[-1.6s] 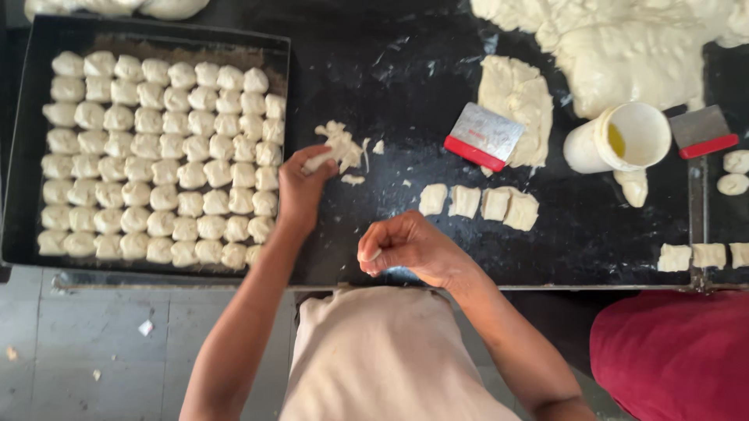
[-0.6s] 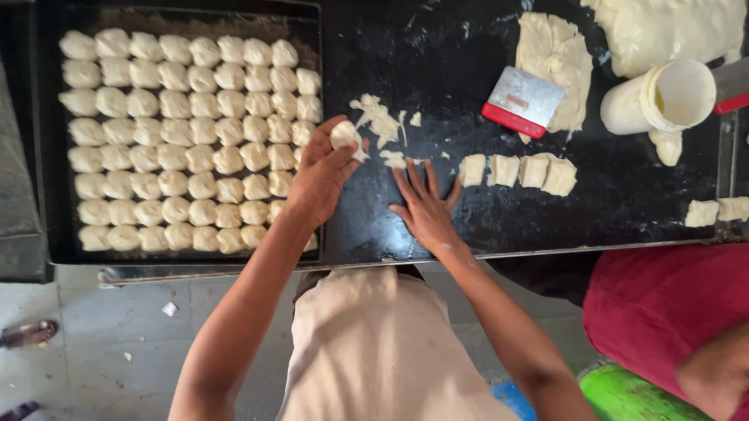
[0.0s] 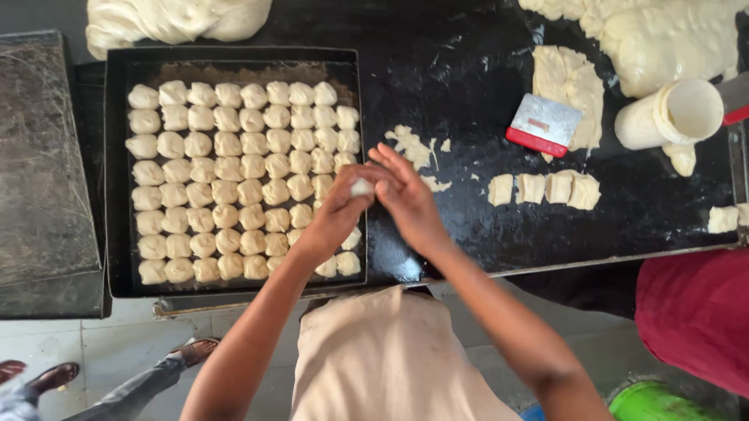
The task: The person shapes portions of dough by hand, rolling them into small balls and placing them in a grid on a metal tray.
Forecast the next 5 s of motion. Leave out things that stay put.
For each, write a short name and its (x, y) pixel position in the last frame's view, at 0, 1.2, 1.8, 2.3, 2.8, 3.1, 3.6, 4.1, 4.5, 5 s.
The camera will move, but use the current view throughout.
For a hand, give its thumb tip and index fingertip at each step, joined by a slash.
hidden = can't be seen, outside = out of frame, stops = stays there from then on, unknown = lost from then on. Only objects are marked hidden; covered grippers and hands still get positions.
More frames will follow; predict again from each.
small dough piece: (362, 187) (335, 86) stops
small dough piece: (501, 189) (486, 170) (371, 196) (433, 205) (439, 194) (427, 200) (370, 191) (291, 195) (135, 54) (119, 68)
left hand: (370, 190)/(379, 160) (436, 178)/(443, 141) (375, 206)/(368, 190) (418, 216)/(421, 192) (431, 201)/(425, 172) (417, 200)/(426, 189) (362, 196)/(359, 176) (308, 199)/(313, 163) (150, 66)/(125, 31) (268, 152)/(269, 126)
right hand: (368, 189)/(370, 148) (496, 174)/(490, 156) (433, 156)/(434, 135) (432, 206)/(424, 183) (447, 192)/(443, 174) (441, 207)/(435, 199) (390, 222)/(379, 213) (329, 183)/(306, 170) (418, 191)/(414, 181) (530, 187)/(527, 164)

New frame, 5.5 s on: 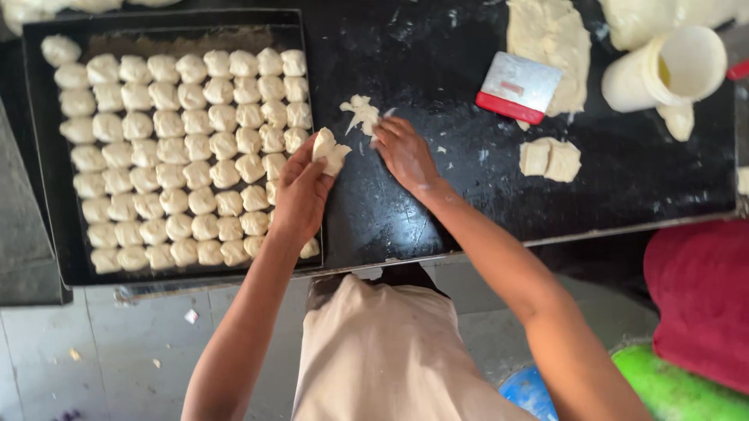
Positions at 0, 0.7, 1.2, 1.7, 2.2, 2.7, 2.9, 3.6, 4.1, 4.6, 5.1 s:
small dough piece: (329, 151) (384, 171) (368, 180) (320, 170) (135, 35) (101, 24) (85, 16) stops
small dough piece: (535, 158) (535, 158) (535, 158) (535, 158) (535, 158) (535, 158) (535, 158) (350, 141) (361, 164) (400, 168) (386, 164)
left hand: (325, 157)/(326, 132) (378, 167)/(373, 162) (376, 192)/(380, 163) (318, 172)/(329, 142) (161, 52)/(172, 35) (95, 32)/(63, 4) (133, 49)/(111, 12) (345, 146)/(349, 121) (357, 160)/(355, 153) (390, 171)/(404, 152) (384, 172)/(368, 141)
right hand: (372, 140)/(372, 121) (395, 168)/(388, 148) (384, 170)/(374, 151) (328, 170)/(319, 145) (371, 144)/(362, 135) (451, 192)/(450, 180) (465, 180)/(478, 166) (393, 142)/(399, 117) (392, 190)/(395, 134) (409, 200)/(405, 175) (404, 171)/(394, 163)

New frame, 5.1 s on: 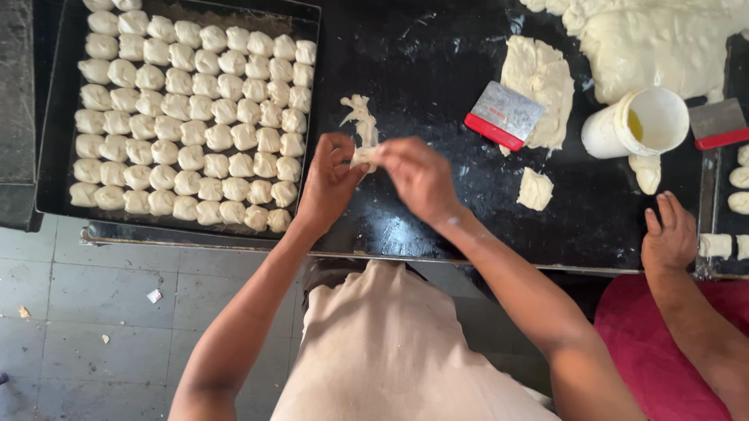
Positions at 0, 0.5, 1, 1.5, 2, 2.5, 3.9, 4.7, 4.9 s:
small dough piece: (365, 157) (328, 151) (192, 26) (171, 15) (148, 5) stops
small dough piece: (535, 188) (535, 188) (535, 188) (535, 188) (534, 158) (386, 165) (368, 152) (339, 170) (315, 155)
left hand: (365, 172)/(355, 141) (329, 169)/(342, 139) (214, 56)/(220, 34) (150, 23)/(149, 3) (336, 139)/(345, 124) (382, 170)/(378, 159) (364, 170)/(368, 138) (344, 181)/(334, 165) (301, 158)/(306, 134)
right hand: (383, 171)/(375, 162) (344, 157)/(347, 132) (371, 158)/(367, 153) (438, 210)/(443, 202) (538, 160)/(539, 141) (388, 203)/(390, 167) (418, 187)/(433, 150) (354, 173)/(345, 157) (328, 182)/(310, 166)

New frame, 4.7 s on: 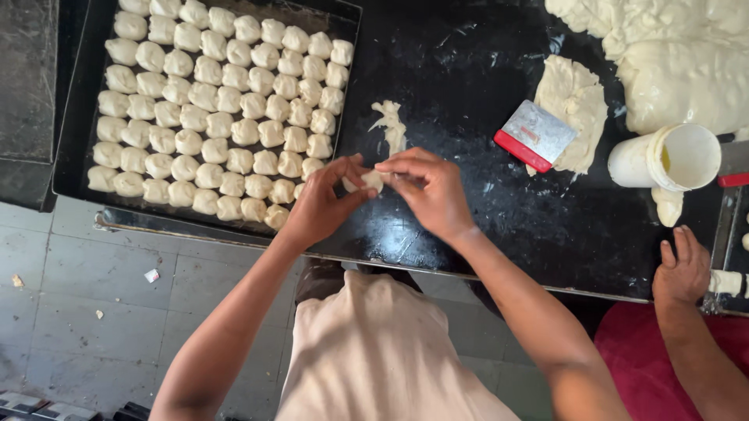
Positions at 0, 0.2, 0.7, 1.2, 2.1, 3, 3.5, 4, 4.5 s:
small dough piece: (365, 181) (343, 164) (284, 162) outside stops
small dough piece: (435, 183) (435, 183) (435, 183) (435, 183) (344, 169) (424, 186) (409, 180) (410, 178) (384, 175)
clump of dough scraps: (390, 125) (390, 125) (390, 125) (390, 125) (400, 144) (399, 126) stops
left hand: (373, 195)/(366, 179) (334, 169)/(340, 144) (274, 162)/(279, 128) (68, 140)/(44, 100) (348, 165)/(351, 148) (415, 200)/(423, 163) (392, 164)/(409, 163) (404, 194)/(388, 177) (379, 184)/(395, 162)
right hand: (385, 189)/(378, 173) (360, 196)/(345, 180) (255, 155)/(254, 125) (199, 16)/outside (394, 172)/(409, 152) (424, 190)/(422, 173) (422, 198)/(425, 171) (424, 183)/(418, 168) (396, 199)/(390, 188)

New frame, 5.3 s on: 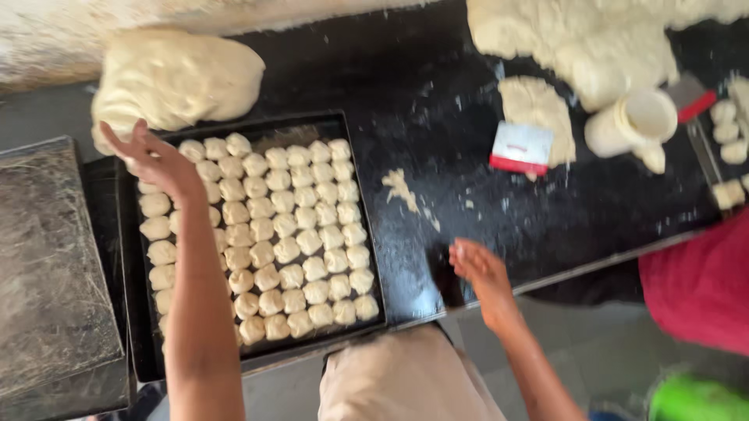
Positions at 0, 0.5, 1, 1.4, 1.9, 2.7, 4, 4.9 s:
metal dough scraper with red handle: (521, 149) (521, 149) (521, 136) (462, 142) (449, 152) stops
clump of dough scraps: (400, 189) (402, 197) (423, 196) stops
left hand: (199, 123)/(160, 99) (256, 210)/(234, 185) (370, 231)/(368, 196) (458, 212)/(469, 176) (456, 213)/(460, 183) (496, 191)/(508, 163) (479, 210)/(490, 185) (476, 236)/(459, 215)
right hand: (456, 250)/(451, 240) (408, 198)/(404, 190) (493, 156)/(482, 123) (460, 157)/(448, 141) (515, 125)/(511, 118) (492, 107)/(499, 88) (507, 88)/(524, 58) (510, 276)/(507, 257)

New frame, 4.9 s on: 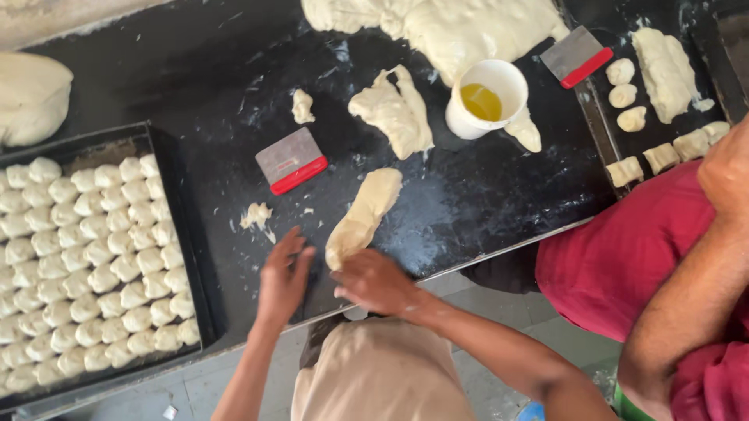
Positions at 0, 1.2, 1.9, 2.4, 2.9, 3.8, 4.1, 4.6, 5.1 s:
metal dough scraper with red handle: (291, 160) (291, 160) (291, 160) (291, 160) (290, 160) (284, 218) (320, 220) (392, 184) (441, 182)
long dough strip: (364, 218) (388, 201) (381, 201) (378, 205) (398, 195) stops
small dough piece: hidden hidden hidden hidden hidden hidden (238, 220) (240, 202) (289, 212)
left hand: (309, 254)/(296, 231) (353, 236)/(333, 211) (320, 253)/(301, 215) (256, 253)/(261, 225) (259, 261)/(268, 241) (250, 252)/(256, 243) (235, 230)/(239, 225) (239, 222)/(242, 199) (285, 229)/(290, 207)
right hand: (344, 295)/(338, 276) (451, 186)/(469, 173) (360, 245)/(373, 188) (305, 271)/(311, 214) (313, 183)/(281, 150) (295, 205)/(313, 186) (332, 205)/(351, 178) (390, 179)/(406, 164) (440, 171)/(455, 158)

